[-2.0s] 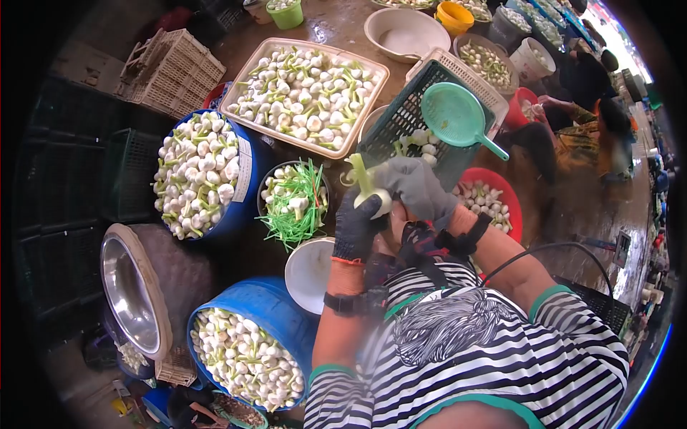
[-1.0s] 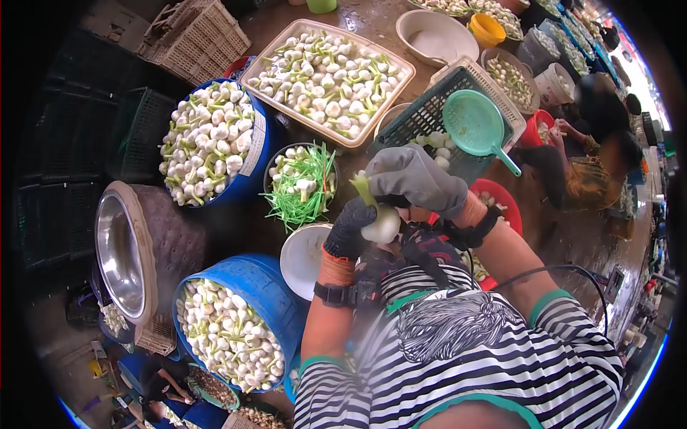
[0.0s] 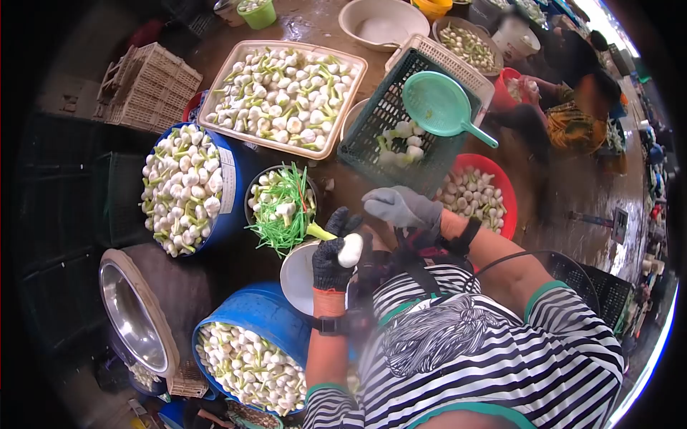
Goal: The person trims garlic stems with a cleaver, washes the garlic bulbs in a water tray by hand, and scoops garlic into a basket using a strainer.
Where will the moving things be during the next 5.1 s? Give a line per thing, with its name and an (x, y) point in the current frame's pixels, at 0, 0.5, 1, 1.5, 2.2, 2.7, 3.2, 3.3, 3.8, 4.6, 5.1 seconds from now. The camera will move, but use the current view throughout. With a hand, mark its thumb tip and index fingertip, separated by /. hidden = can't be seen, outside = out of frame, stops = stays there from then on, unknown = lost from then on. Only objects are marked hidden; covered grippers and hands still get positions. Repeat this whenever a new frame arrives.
garlic bulb with straight green stem: (350, 250) (377, 194) (393, 179) (394, 181) (369, 260) (358, 274) (376, 261) (408, 260) (506, 290) (531, 268) (580, 246)
garlic bulb with frayed stem: hidden (404, 123) (396, 115) (395, 147) (368, 229) (362, 243) (387, 237) (422, 236) (519, 272) (538, 252) (585, 231)
left hand: (336, 242)/(342, 212) (376, 179)/(373, 170) (388, 161)/(378, 157) (388, 154)/(390, 148) (365, 232)/(365, 211) (346, 252)/(353, 240) (368, 234)/(380, 235) (403, 234)/(412, 234) (512, 268)/(512, 269) (530, 250)/(532, 251) (581, 232)/(579, 229)
right hand: (371, 208)/(368, 206) (400, 140)/(402, 132) (403, 115)/(399, 116) (414, 105)/(400, 106) (360, 190)/(348, 184) (373, 216)/(365, 214) (497, 290)/(496, 295) (498, 298)/(497, 304) (525, 309)/(522, 310) (559, 298)/(558, 301) (588, 252)/(585, 253)

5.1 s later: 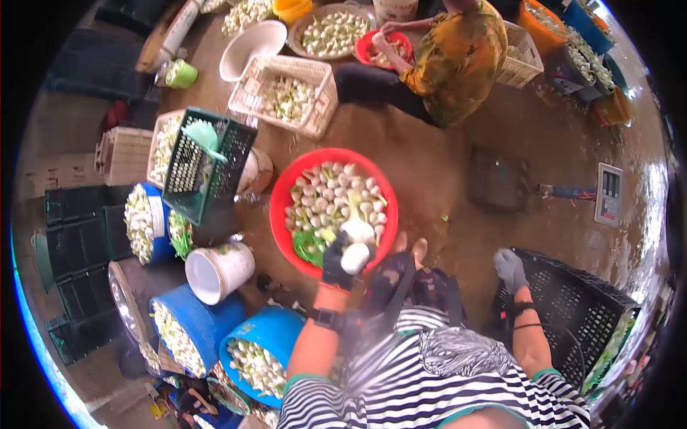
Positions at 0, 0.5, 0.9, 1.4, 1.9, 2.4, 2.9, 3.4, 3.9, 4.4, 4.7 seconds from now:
garlic bulb with straight green stem: (354, 257) (358, 173) (325, 133) (329, 60) (326, 57) (268, 70) (248, 95) (236, 85) (225, 102) (217, 102) (209, 106)
garlic bulb with frayed stem: (357, 230) (354, 148) (318, 115) (324, 51) (326, 50) (271, 61) (246, 91) (234, 83) (222, 99) (213, 99) (205, 103)
left hand: (340, 232)/(357, 226) (339, 150)/(352, 147) (306, 119)/(321, 115) (326, 49)/(323, 51) (324, 47)/(325, 50) (269, 60)/(270, 61) (240, 90)/(245, 93) (227, 84)/(233, 85) (215, 102)/(222, 101) (206, 103)/(210, 101) (198, 109)/(203, 106)
right hand: (498, 256)/(495, 258) (503, 196)/(505, 192) (425, 92)/(424, 88) (343, 38)/(334, 35) (337, 35)/(331, 32) (274, 33)/(273, 26) (306, 28)/(309, 28) (331, 31)/(337, 33) (301, 33)/(306, 34) (306, 32)/(312, 32) (315, 32)/(322, 31)

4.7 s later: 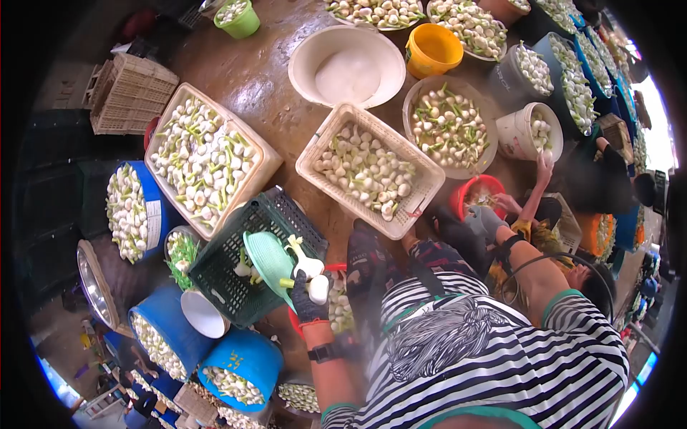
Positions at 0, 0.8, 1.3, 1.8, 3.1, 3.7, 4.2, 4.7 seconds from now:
garlic bulb with straight green stem: (319, 289) (304, 222) (345, 218) (358, 221) (351, 216) (332, 190) (336, 110) (315, 167)
garlic bulb with frayed stem: (308, 266) (298, 200) (341, 205) (355, 213) (344, 204) (325, 179) (330, 97) (312, 158)
empty white basin: (346, 68) (346, 68) (346, 68) (348, 88) hidden hidden hidden (410, 0)
cream slotted basket of garlic: (370, 171) (370, 171) (370, 171) (370, 171) (370, 171) (363, 158) (381, 118) (367, 98)
left hand: (296, 273)/(303, 267) (287, 206)/(297, 202) (331, 210)/(338, 205) (348, 216)/(352, 214) (337, 206)/(345, 204) (318, 182)/(324, 178) (323, 100)/(328, 96) (313, 155)/(316, 156)
right hand: (468, 223)/(472, 222) (425, 173)/(431, 171) (393, 107)/(398, 104) (372, 83)/(371, 86) (391, 136)/(397, 127) (394, 133)/(396, 135) (409, 108)/(408, 104) (347, 149)/(347, 142)

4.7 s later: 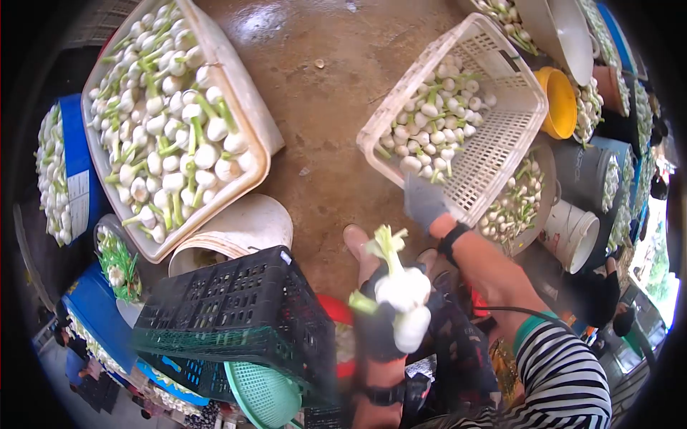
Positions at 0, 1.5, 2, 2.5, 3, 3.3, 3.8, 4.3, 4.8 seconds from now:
cream slotted basket of garlic: (456, 118) (369, 48) stops
blue plaid cloth: hidden (113, 55) (113, 55) (113, 55) (113, 55) (112, 60) (92, 53) hidden hidden

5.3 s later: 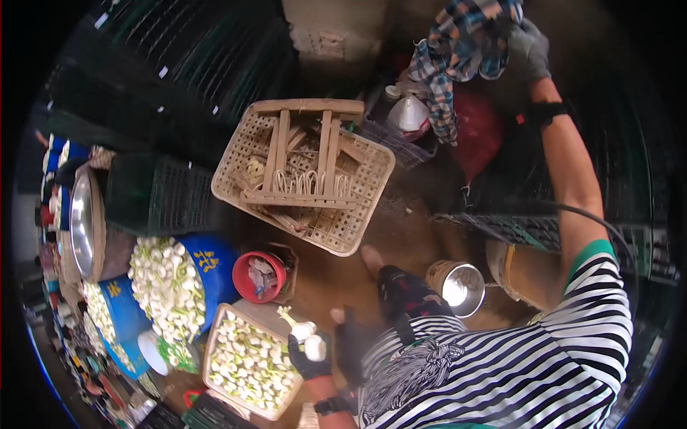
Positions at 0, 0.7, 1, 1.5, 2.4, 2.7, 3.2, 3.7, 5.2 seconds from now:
garlic bulb with straight green stem: (315, 349) (319, 371) (297, 387) (289, 390) (307, 361) (300, 355) (287, 347) (283, 347) (272, 349)
garlic bulb with frayed stem: (303, 330) (302, 361) (284, 377) (281, 383) (305, 356) (295, 350) (278, 343) (273, 337) (265, 338)
blue plaid cloth: (459, 48) (397, 126) (397, 126) hidden hidden hidden hidden hidden hidden
steel cleaver: hidden hidden hidden hidden hidden (266, 289) (269, 290) (265, 332) (268, 330)
left hand: (288, 337)/(299, 329) (298, 364)/(302, 362) (280, 380)/(284, 378) (279, 389)/(282, 382) (301, 365)/(307, 354) (293, 358)/(297, 353) (279, 339)/(275, 343) (275, 337)/(270, 339) (265, 338)/(267, 337)
right hand: (501, 21)/(500, 21) (414, 258)/(415, 255) (353, 278)/(352, 276) (272, 296)/(269, 291) (268, 279)/(266, 277) (273, 279)/(266, 281) (280, 288)/(274, 285) (272, 328)/(269, 328) (275, 327)/(275, 326)

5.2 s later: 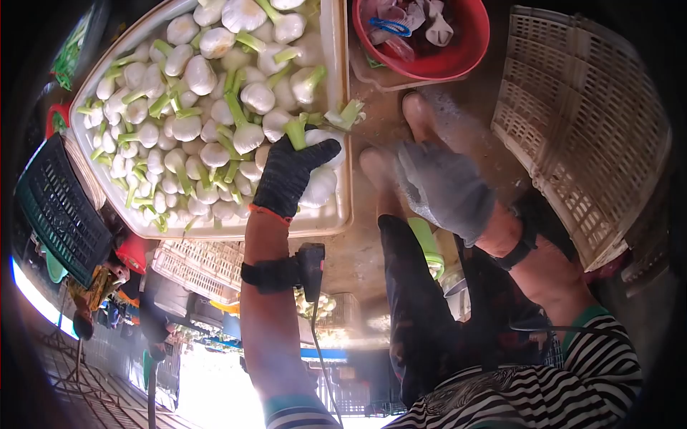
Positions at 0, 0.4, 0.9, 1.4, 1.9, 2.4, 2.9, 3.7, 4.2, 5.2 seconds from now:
garlic bulb with straight green stem: (318, 188) (330, 189) (346, 215) (355, 202) (345, 205) (347, 268) (394, 264) (403, 240) (399, 225) (381, 252)
garlic bulb with frayed stem: (323, 142) (327, 143) (333, 166) (340, 184) (335, 189) (336, 233) (409, 232) (403, 197) (391, 172) (274, 165)
steel cleaver: (370, 145) (357, 137) (404, 142) (383, 187) (366, 182) (410, 172) (403, 216) (440, 142) (411, 116) (401, 164)
left hand: (331, 144)/(326, 138) (338, 145)/(332, 142) (349, 173)/(318, 156) (350, 198)/(313, 168) (351, 200)/(310, 179) (347, 247)/(321, 213) (379, 232)/(396, 213) (413, 207)/(387, 179) (400, 188)/(381, 147) (371, 234)/(395, 231)
right hand: (409, 170)/(416, 170) (397, 168)/(404, 166) (423, 165)/(421, 154) (396, 205)/(404, 205) (400, 215)/(406, 213) (433, 202)/(427, 191) (444, 223)/(436, 210) (467, 193)/(461, 182) (413, 177)/(409, 158) (429, 200)/(417, 186)

